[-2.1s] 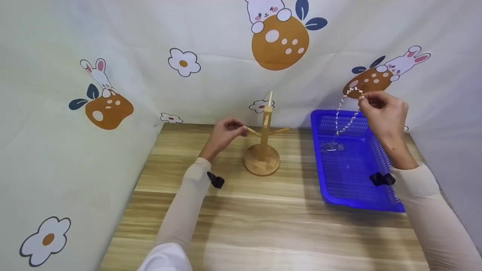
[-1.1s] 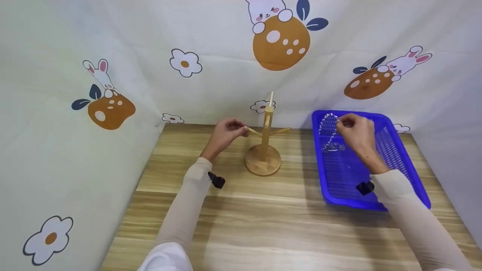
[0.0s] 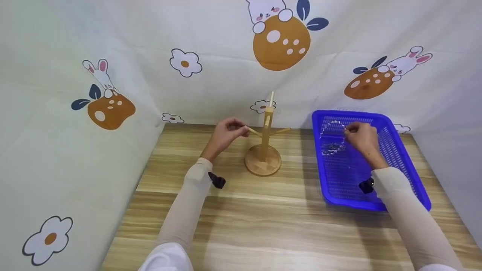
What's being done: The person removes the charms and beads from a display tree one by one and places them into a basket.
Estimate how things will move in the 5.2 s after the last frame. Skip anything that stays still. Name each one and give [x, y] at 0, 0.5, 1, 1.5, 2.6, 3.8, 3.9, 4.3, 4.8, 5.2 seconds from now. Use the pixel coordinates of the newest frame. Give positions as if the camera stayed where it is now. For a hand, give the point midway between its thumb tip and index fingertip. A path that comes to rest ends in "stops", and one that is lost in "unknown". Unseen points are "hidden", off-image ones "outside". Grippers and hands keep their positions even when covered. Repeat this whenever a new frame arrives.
white bead necklace: [333, 138] [335, 140] [335, 146] [336, 148] [336, 152] stops
left hand: [245, 130] [245, 130] [245, 130] [245, 130] [244, 131] [246, 128] [246, 127] [249, 122] [258, 120] [265, 118]
right hand: [343, 133] [349, 136] [351, 142] [351, 144] [302, 125] [285, 134] [284, 136] [280, 142] [272, 146] [267, 147]

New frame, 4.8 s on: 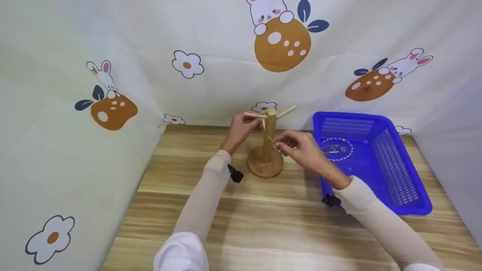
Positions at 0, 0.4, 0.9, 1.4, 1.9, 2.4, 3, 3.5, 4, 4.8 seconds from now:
thin silver chain necklace: hidden hidden hidden [279, 141] [277, 142] [275, 142] [275, 142] [280, 141] [287, 138] [299, 139]
left hand: [259, 121] [266, 119] [265, 118] [247, 111] [240, 107] [246, 110] stops
right hand: [273, 147] [268, 147] [270, 143] [280, 130] [276, 127] [273, 127] [275, 127] [282, 124] [291, 121] [303, 115]

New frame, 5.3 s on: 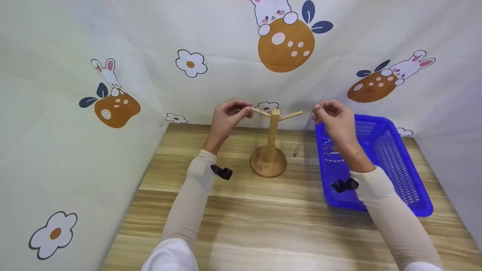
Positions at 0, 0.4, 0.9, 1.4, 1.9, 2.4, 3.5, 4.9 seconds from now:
thin silver chain necklace: [304, 134] [318, 127] [332, 121] [352, 119] [368, 115] [374, 118] [383, 127] [369, 144]
right hand: [312, 109] [327, 101] [347, 92] [372, 87] [388, 87] [394, 89] [404, 104] [382, 126]

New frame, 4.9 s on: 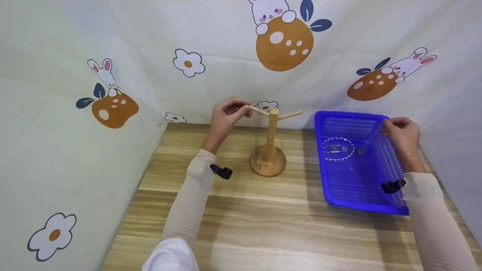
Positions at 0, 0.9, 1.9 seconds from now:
thin silver chain necklace: [369, 143] [363, 150] [362, 151]
right hand: [383, 125] [370, 139] [370, 144]

